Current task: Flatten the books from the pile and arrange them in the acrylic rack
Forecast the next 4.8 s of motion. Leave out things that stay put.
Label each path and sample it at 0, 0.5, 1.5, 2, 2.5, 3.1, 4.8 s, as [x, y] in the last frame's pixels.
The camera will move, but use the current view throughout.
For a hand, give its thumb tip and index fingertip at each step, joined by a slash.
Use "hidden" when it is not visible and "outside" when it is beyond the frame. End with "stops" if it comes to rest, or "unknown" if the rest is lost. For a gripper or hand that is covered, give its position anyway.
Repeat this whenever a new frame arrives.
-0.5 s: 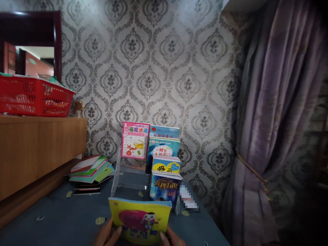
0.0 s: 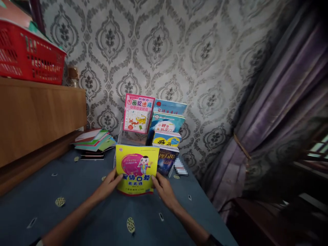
yellow math workbook: [136, 170] [133, 155] [135, 99] [137, 100] [137, 104] [139, 106] [140, 109]
left hand: [124, 172]/[128, 165] [121, 157]/[123, 152] [125, 105]/[125, 104] [129, 108]/[128, 106] [129, 110]/[128, 109] [130, 110]/[129, 110] [128, 108]/[126, 106]
right hand: [150, 174]/[147, 178] [147, 159]/[146, 164] unknown

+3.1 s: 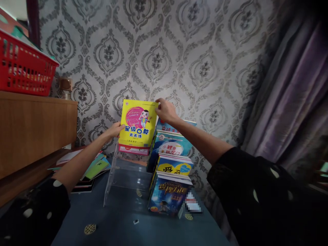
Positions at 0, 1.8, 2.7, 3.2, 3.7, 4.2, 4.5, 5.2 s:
yellow math workbook: [138, 123] [139, 126] [139, 129] [138, 126] [137, 130] stops
left hand: [127, 127]/[126, 127] [125, 125]/[123, 121] [126, 125]/[124, 123] [123, 121]/[123, 122] [125, 122]/[122, 123] [127, 121]/[127, 122] [129, 121]/[129, 121] [130, 125]/[132, 123]
right hand: [158, 108]/[154, 102] [152, 114]/[156, 114] unknown

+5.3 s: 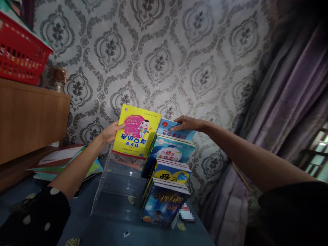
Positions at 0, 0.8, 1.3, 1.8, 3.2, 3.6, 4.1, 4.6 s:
right hand: [169, 132]/[170, 133] [155, 131]/[153, 128] [157, 132]/[152, 129] [153, 128]/[159, 128] [157, 122]/[159, 122] [160, 124]/[159, 121] [164, 125]/[165, 118] [183, 123]/[181, 130]

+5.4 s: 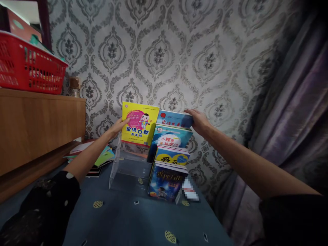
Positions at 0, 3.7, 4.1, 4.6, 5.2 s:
brown and pale pink book: [81, 148] [101, 151] [97, 153] [90, 179] outside
right hand: [184, 110]/[184, 113] [105, 156]/[104, 158] [97, 159]/[97, 159] [87, 192]/[90, 197] outside

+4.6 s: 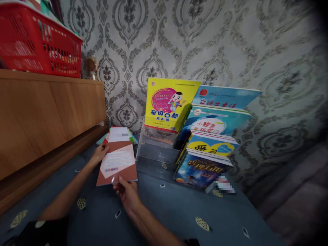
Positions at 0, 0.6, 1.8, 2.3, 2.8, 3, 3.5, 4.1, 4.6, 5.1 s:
brown and pale pink book: [118, 163] [117, 216] outside outside outside outside outside outside [170, 243] [170, 243]
left hand: [110, 146]/[109, 146] [113, 179]/[115, 174] [154, 195]/[161, 186] [158, 200]/[164, 192] [160, 210]/[163, 198] [164, 212]/[163, 198] [177, 221]/[181, 205] [185, 221]/[192, 211] [182, 206]/[187, 200] [186, 208]/[192, 203]
right hand: [117, 174]/[119, 178] outside [159, 221]/[155, 199] [177, 225]/[174, 202] [183, 219]/[175, 204] [189, 215]/[178, 202] [192, 204]/[183, 194] [193, 205]/[183, 197] [197, 203]/[187, 194] [200, 199]/[190, 191]

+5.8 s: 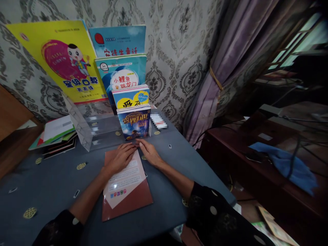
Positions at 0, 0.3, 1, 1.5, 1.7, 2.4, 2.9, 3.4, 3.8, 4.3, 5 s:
left hand: [134, 154]/[139, 149] [134, 154]/[138, 149] [133, 154]/[138, 149] [133, 154]/[139, 149] [133, 153]/[139, 148] [133, 154]/[139, 150] [136, 172]/[144, 167] [140, 195]/[150, 190] [139, 192]/[148, 185] [116, 166]/[120, 155] [113, 165]/[116, 156]
right hand: [139, 143]/[134, 139] [138, 145]/[132, 141] [137, 145]/[132, 142] [137, 146]/[132, 143] [137, 146]/[131, 143] [137, 146]/[131, 144] [137, 146]/[131, 145] [137, 146]/[131, 146] [136, 149]/[131, 147] [135, 154]/[130, 149] [133, 169]/[128, 157]

